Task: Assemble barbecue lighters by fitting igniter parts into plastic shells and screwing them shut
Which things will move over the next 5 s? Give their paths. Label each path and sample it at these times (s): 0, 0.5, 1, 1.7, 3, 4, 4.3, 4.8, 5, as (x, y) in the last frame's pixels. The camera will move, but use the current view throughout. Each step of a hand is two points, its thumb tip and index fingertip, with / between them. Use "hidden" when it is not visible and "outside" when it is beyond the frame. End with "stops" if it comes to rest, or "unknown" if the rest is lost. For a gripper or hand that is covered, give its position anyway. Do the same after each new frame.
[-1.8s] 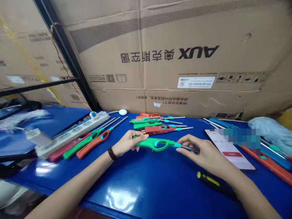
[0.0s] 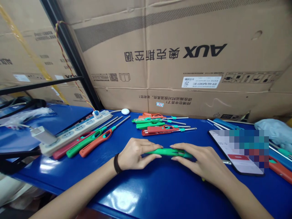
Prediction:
green barbecue lighter: (170, 152) (170, 153) (168, 151) (164, 148) (160, 151) (160, 149) (159, 156) (158, 155) (159, 153)
left hand: (159, 157)/(164, 150) (160, 156)/(161, 151) (162, 155)/(162, 147) (155, 151)/(159, 145) (157, 155)/(161, 142) (154, 152)/(160, 142) (161, 162)/(161, 150) (161, 159)/(161, 147) (159, 156)/(162, 145)
right hand: (176, 158)/(172, 150) (176, 156)/(173, 153) (175, 156)/(172, 148) (180, 153)/(179, 151) (186, 155)/(184, 152) (182, 154)/(178, 151) (176, 159)/(170, 155) (178, 157)/(172, 152) (179, 156)/(172, 151)

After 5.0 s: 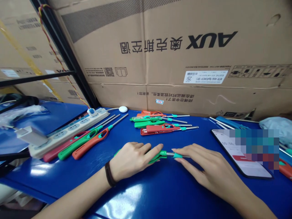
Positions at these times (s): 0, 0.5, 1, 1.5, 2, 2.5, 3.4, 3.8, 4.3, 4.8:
green barbecue lighter: (159, 156) (159, 157) (159, 159) (160, 165) (163, 169) (162, 164) (162, 168) (158, 166) (158, 161) (165, 159)
left hand: (159, 159)/(162, 146) (152, 153)/(161, 145) (162, 166)/(158, 151) (162, 173)/(154, 165) (170, 177)/(156, 169) (163, 171)/(162, 163) (163, 175)/(158, 171) (157, 179)/(150, 169) (155, 166)/(144, 169) (154, 171)/(148, 156)
right hand: (181, 159)/(174, 154) (189, 165)/(176, 158) (183, 170)/(174, 163) (173, 170)/(169, 166) (173, 171)/(168, 173) (172, 167)/(170, 168) (168, 173)/(170, 175) (169, 171)/(167, 169) (169, 166)/(170, 168) (183, 151)/(175, 149)

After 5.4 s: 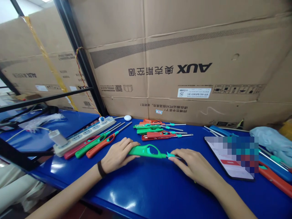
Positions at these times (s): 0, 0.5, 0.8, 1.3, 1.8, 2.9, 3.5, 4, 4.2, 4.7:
green barbecue lighter: (151, 152) (156, 157) (155, 160) (160, 164) (167, 158) (172, 162) (172, 158) (173, 158) stops
left hand: (139, 156)/(139, 146) (144, 158)/(145, 149) (144, 164)/(146, 152) (148, 158)/(148, 159) (155, 152)/(154, 150) (155, 146)/(154, 147) (153, 150)/(155, 151) (156, 152)/(158, 148) (155, 151)/(157, 146) (154, 152)/(157, 152)
right hand: (172, 158)/(170, 158) (169, 162)/(172, 169) (168, 167)/(169, 171) (172, 164)/(172, 163) (178, 159)/(183, 159) (178, 149)/(184, 158) (179, 148)/(184, 157) (181, 147)/(185, 156) stops

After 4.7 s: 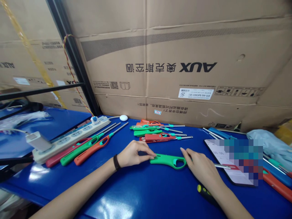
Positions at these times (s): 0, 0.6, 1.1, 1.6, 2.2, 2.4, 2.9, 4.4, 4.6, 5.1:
green barbecue lighter: (173, 161) (172, 160) (168, 156) (167, 158) (167, 161) (166, 161) (165, 161) (169, 174) stops
black and yellow screwdriver: (207, 195) (207, 195) (207, 195) (201, 168) (167, 129) (166, 131) (165, 133) (161, 144) (164, 145) (163, 146)
left hand: (154, 157)/(157, 156) (152, 162)/(156, 157) (149, 156)/(153, 153) (150, 152)/(153, 149) (157, 163)/(157, 152) (157, 164)/(158, 153) (157, 165)/(158, 154) (162, 181)/(162, 165) stops
right hand: (182, 151)/(186, 161) (182, 151)/(186, 161) (188, 153)/(192, 162) (204, 182)/(204, 174) (162, 132)/(166, 127) (160, 135)/(165, 129) (159, 136)/(164, 132) (149, 148)/(160, 132) (152, 144)/(156, 135) (155, 142)/(162, 136)

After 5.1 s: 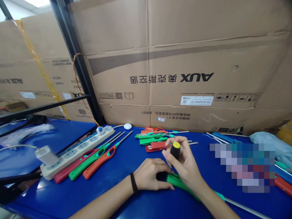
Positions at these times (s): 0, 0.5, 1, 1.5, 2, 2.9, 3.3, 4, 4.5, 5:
green barbecue lighter: (180, 184) (180, 183) (181, 183) (176, 183) (173, 180) (172, 177) (171, 176) (175, 178) (164, 206) (175, 203)
black and yellow screwdriver: (174, 155) (171, 153) (175, 153) (166, 157) (167, 156) (166, 158) (166, 156) (174, 155) (160, 186) (141, 200)
left hand: (175, 192)/(173, 175) (175, 192)/(173, 176) (175, 192)/(173, 175) (174, 189)/(172, 175) (173, 187)/(171, 171) (169, 182)/(166, 173) (168, 181)/(168, 171) (169, 184)/(171, 170) (155, 218)/(163, 198) (147, 207)/(152, 191)
right hand: (166, 151)/(172, 145) (174, 145)/(164, 146) (169, 150)/(173, 147) (165, 147)/(158, 152) (161, 155)/(167, 149) (170, 146)/(159, 153) (168, 147)/(159, 151) (169, 151)/(178, 152) (156, 175)/(159, 171) (139, 175)/(139, 173)

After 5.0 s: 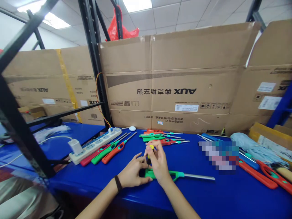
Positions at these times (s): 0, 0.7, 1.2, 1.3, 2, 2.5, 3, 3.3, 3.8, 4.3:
green barbecue lighter: (170, 175) (140, 182) (119, 155) (125, 148) (121, 152) stops
black and yellow screwdriver: (150, 154) (186, 140) (201, 146) (193, 146) (195, 158) (201, 176) stops
red lighter shell with gas tank: (166, 144) (166, 144) (166, 144) (166, 144) (169, 139) (169, 149) (165, 161) (164, 160) (162, 158) (162, 153)
red lighter shell cover: (166, 142) (166, 142) (166, 142) (166, 142) (171, 141) (172, 154) (165, 151) (166, 146) stops
metal nozzle with teal igniter parts: (178, 142) (178, 142) (178, 142) (178, 142) (179, 137) (188, 149) (188, 156) (185, 155) (183, 153) (181, 151)
left hand: (150, 180)/(153, 171) (129, 198)/(129, 189) (117, 158)/(112, 153) (133, 151)/(130, 145) (162, 150)/(162, 146) (166, 166)/(168, 158) (162, 151)/(158, 157) (166, 153)/(166, 153) (169, 164)/(169, 163) (164, 157)/(165, 156)
right hand: (148, 146)/(147, 148) (185, 124)/(196, 134) (187, 143)/(191, 141) (182, 145)/(186, 145) (189, 160)/(192, 161) (184, 150)/(188, 153) (184, 170)/(183, 165) (181, 166)/(182, 165) (180, 168)/(181, 167) (178, 163)/(178, 166)

